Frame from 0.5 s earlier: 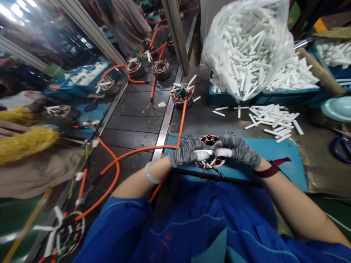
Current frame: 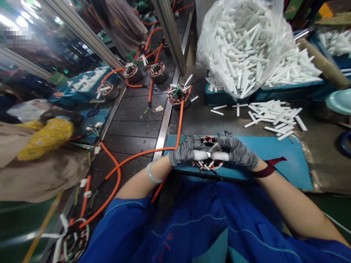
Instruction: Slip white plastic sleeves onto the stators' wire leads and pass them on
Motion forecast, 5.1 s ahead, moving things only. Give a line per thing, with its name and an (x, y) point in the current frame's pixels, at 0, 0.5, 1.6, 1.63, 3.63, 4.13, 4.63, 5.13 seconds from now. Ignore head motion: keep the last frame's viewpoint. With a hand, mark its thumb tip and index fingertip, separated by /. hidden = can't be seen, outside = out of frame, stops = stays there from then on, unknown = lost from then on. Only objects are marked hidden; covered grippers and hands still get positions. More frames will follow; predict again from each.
copper-wound stator with orange cable: (208, 153) (212, 151) (206, 145) (206, 144) (211, 145) (211, 145) (218, 142) (217, 143)
white plastic sleeve: hidden hidden (243, 132) (244, 138) (232, 152) (232, 152) stops
white plastic sleeve: (217, 112) (217, 112) (217, 112) (217, 112) (217, 112) (244, 141) (243, 162) (227, 161)
left hand: (211, 155)/(201, 159) (220, 154)/(207, 149) (195, 159)/(198, 150) (196, 160)/(200, 151) (211, 164)/(215, 149) (213, 165)/(215, 155) (213, 163)/(218, 155) (217, 164)/(220, 155)
right hand: (211, 156)/(209, 154) (226, 149)/(222, 145) (241, 140)/(244, 130) (242, 143)/(244, 134) unknown

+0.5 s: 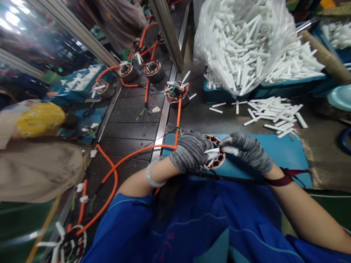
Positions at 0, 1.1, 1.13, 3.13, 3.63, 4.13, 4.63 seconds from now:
copper-wound stator with orange cable: (211, 152) (205, 145) (205, 145) (210, 145) (211, 146) (218, 143) (217, 143)
white plastic sleeve: hidden (243, 131) (245, 137) (232, 151) (232, 151) stops
white plastic sleeve: (216, 110) (216, 110) (216, 110) (216, 110) (244, 140) (243, 162) (227, 160)
left hand: (220, 153)/(207, 148) (194, 159)/(198, 149) (195, 160)/(199, 150) (210, 163)/(214, 148) (212, 165)/(215, 154) (212, 163)/(217, 154) (216, 164)/(219, 154)
right hand: (225, 148)/(222, 144) (241, 139)/(245, 128) (242, 142)/(244, 133) unknown

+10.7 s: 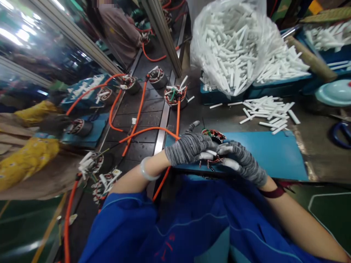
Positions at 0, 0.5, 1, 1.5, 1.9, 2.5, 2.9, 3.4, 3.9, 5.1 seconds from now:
copper-wound stator with orange cable: (212, 145) (208, 145) (211, 143) (214, 143) (201, 143) (201, 139) (202, 136) (202, 136) (201, 135) (198, 138)
white plastic sleeve: (216, 106) (216, 106) (216, 106) (216, 106) (216, 106) (219, 114) (236, 143) (217, 149) hidden (224, 138)
left hand: (213, 154)/(217, 149) (204, 152)/(205, 153) (210, 151)/(207, 148) (197, 164)/(206, 145) (214, 160)/(208, 143) (195, 158)/(202, 153) (195, 158)/(203, 152) (198, 155)/(206, 149) (198, 155)/(205, 149) (229, 148)/(223, 147)
right hand: (220, 158)/(217, 153) (209, 153)/(211, 155) (220, 153)/(217, 148) (225, 158)/(228, 156) (221, 116)/(218, 108) (217, 117)/(218, 112) (233, 146)/(229, 142) (222, 148)/(218, 152) unknown

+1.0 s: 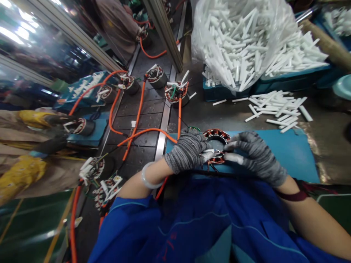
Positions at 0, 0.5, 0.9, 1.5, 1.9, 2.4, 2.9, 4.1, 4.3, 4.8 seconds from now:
copper-wound stator with orange cable: (215, 146) (218, 146) (204, 144) (205, 142) (206, 137) (206, 138) (205, 136) (202, 140) (206, 139) (206, 137)
white plastic sleeve: (219, 102) (219, 102) (219, 102) (223, 111) (243, 143) (222, 149) hidden (229, 139) stops
white plastic sleeve: hidden hidden hidden hidden hidden hidden hidden (244, 106) (256, 137) (241, 151)
left hand: (214, 152)/(211, 148) (200, 165)/(210, 145) (217, 160)/(211, 142) (198, 159)/(206, 154) (198, 159)/(206, 152) (201, 156)/(210, 150) (201, 155)/(209, 149) (234, 149)/(227, 147) (223, 159)/(220, 139) (210, 155)/(213, 148)
right hand: (224, 155)/(222, 149) (229, 160)/(233, 156) (225, 114)/(222, 105) (221, 115)/(222, 109) (239, 147)/(234, 142) (226, 149)/(222, 152) unknown

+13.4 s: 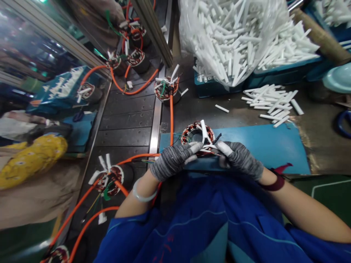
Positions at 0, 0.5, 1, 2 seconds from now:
white plastic sleeve: (215, 143) (212, 134) (217, 134) (217, 134)
white plastic sleeve: (222, 108) (222, 108) (224, 105) (206, 149)
left hand: (194, 156)/(202, 144) (198, 151)/(201, 141) stops

